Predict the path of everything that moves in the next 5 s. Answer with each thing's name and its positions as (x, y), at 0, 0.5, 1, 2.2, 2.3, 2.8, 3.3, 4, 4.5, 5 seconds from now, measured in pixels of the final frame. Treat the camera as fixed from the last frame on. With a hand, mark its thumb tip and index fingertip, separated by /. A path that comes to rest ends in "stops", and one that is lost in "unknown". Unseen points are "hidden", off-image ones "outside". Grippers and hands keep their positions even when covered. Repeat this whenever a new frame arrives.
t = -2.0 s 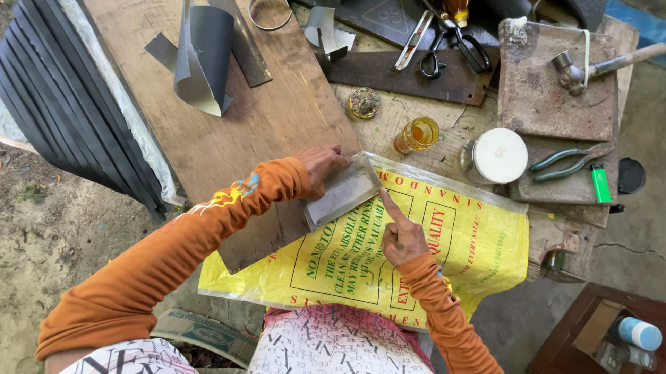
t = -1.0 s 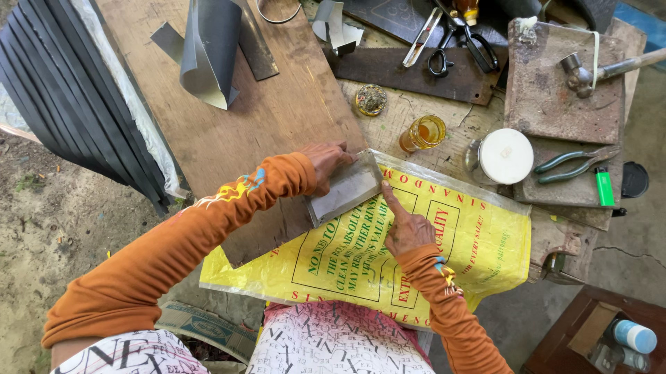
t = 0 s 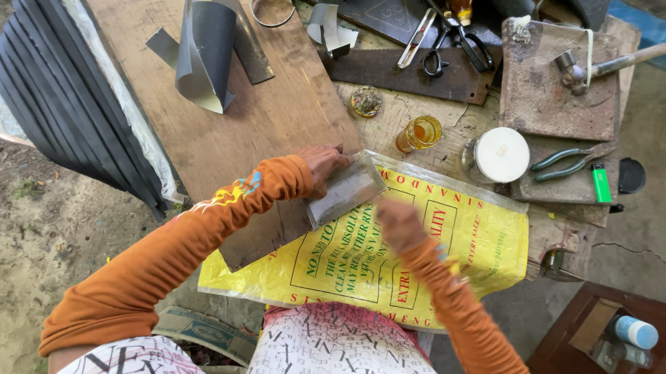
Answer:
right hand: (384, 208)/(373, 191) (446, 163)/(420, 141) (436, 196)/(418, 171) (368, 224)/(353, 179) (377, 220)/(363, 173) (372, 222)/(366, 169) (450, 148)/(429, 141) (458, 142)/(433, 146) (349, 246)/(328, 201) (351, 239)/(339, 189)

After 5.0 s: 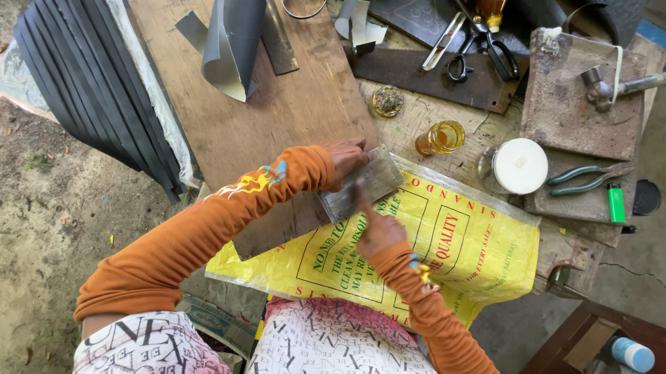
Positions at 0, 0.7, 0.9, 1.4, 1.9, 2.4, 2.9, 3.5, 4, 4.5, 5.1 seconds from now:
small rectangular grey leather piece: (362, 184) (361, 183) (362, 183) (363, 184) (362, 183) (361, 182) (361, 185) (364, 183) (369, 180) (367, 169) (368, 167)
left hand: (339, 179)/(357, 163) (331, 183)/(358, 163) (333, 182)/(356, 162) (334, 182)/(364, 161) (336, 183)/(372, 156) (333, 181)/(360, 161) (338, 185)/(362, 160) (334, 184)/(364, 160) (339, 179)/(364, 161) (337, 174)/(363, 149) (339, 171)/(363, 145)
right hand: (365, 236)/(357, 185) (368, 232)/(335, 193) (366, 237)/(335, 198) (490, 158)/(464, 145) (485, 144)/(460, 143) (359, 244)/(352, 189) (377, 234)/(351, 188) (365, 237)/(332, 198) (371, 250)/(345, 203) (377, 243)/(360, 191) (387, 227)/(368, 178)

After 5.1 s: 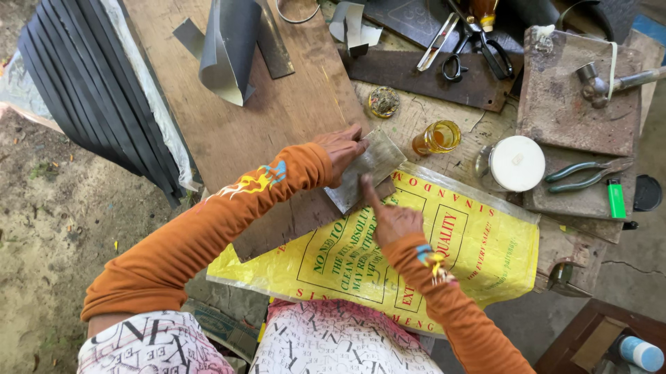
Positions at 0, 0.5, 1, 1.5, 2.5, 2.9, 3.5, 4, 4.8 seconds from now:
small rectangular grey leather piece: (365, 169) (365, 172) (367, 176) (361, 176) (364, 178) (361, 176) (335, 177) (332, 175) (329, 176)
left hand: (336, 174)/(360, 147) (335, 175)/(361, 149) (337, 183)/(367, 149) (325, 207)/(338, 142) (350, 221)/(317, 168) (345, 222)/(317, 167) (304, 209)/(294, 142) (300, 209)/(292, 142) (298, 210)/(291, 145)
right hand: (386, 229)/(365, 181) (405, 212)/(387, 165) (379, 218)/(355, 174) (372, 229)/(340, 188) (364, 223)/(346, 173) (384, 232)/(362, 179) (382, 210)/(363, 161) (383, 203)/(359, 152) (388, 194)/(355, 156)

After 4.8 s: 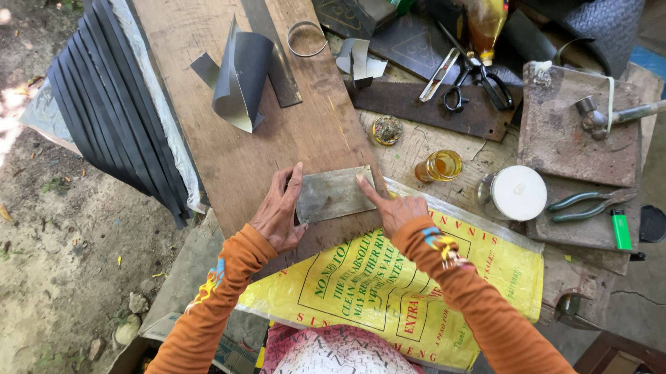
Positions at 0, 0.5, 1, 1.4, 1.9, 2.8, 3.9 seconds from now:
small rectangular grey leather piece: (334, 194) (333, 192) (333, 192) (334, 194) (332, 193) outside outside
large curled black leather sheet with grey backing: (241, 78) (241, 78) (241, 78) (241, 78) (241, 78) (241, 78) (254, 85)
left hand: (303, 226)/(299, 164) (303, 225)/(297, 162) (304, 229)/(295, 162) (306, 230)/(294, 163) (298, 227)/(298, 164) outside (236, 59)/(230, 34)
right hand: (390, 213)/(360, 176) (394, 239)/(379, 194) (334, 242)/(320, 195) (332, 234)/(320, 180) (324, 247)/(306, 194) (394, 218)/(380, 187) (284, 126)/(322, 71)

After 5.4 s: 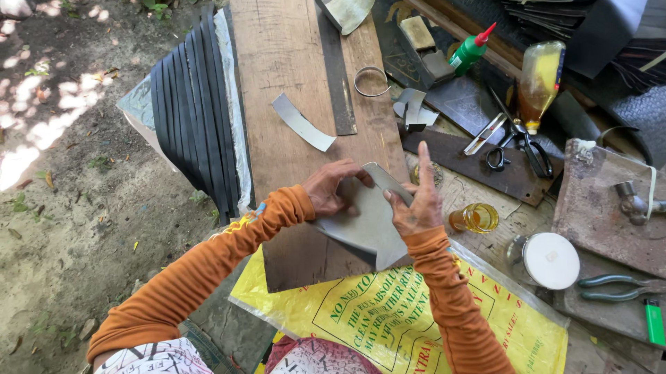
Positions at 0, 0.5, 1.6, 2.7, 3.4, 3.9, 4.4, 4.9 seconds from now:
large curled black leather sheet with grey backing: (366, 218) (402, 257) (413, 224) (409, 220) (405, 222) (404, 221) (400, 221) (399, 211)
left hand: (353, 213)/(365, 186) (303, 189)/(298, 172) (354, 251)/(411, 188) (361, 240)/(406, 190) (354, 242)/(405, 190) (352, 240)/(404, 189) (351, 240)/(403, 189) (363, 233)/(389, 168)
right hand: (386, 193)/(426, 144) (421, 229)/(460, 187) (477, 222)/(496, 188) (460, 279)/(455, 261) (419, 304)/(424, 252) (393, 291)/(391, 282) (425, 298)/(425, 248) (390, 306)/(376, 301)

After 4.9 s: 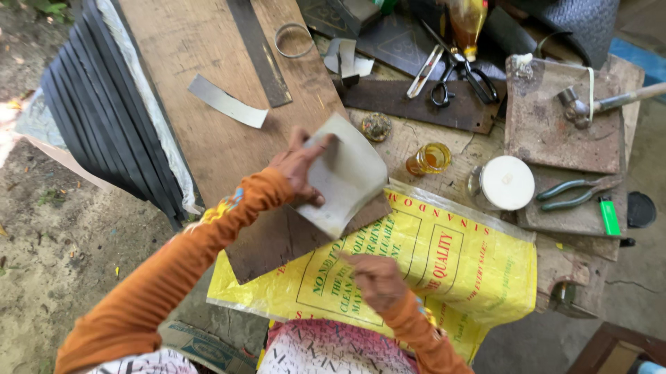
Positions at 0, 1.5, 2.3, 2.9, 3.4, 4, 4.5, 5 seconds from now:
large curled black leather sheet with grey backing: (339, 177) (321, 148) (367, 168) (333, 182) (332, 186) (336, 182) (334, 189) (332, 193)
left hand: (319, 207)/(329, 134) (331, 176)/(276, 116) (317, 170)/(301, 140) (308, 217)/(299, 160) (323, 214)/(312, 175) (337, 203)/(322, 194) (323, 220)/(313, 187) (299, 237)/(302, 187)
right hand: (359, 269)/(344, 269) (391, 237)/(421, 199) (388, 195)/(444, 138) (390, 182)/(438, 129) (452, 186)/(430, 165) (440, 231)/(422, 219) (388, 264)/(384, 210) (385, 259)/(381, 209)

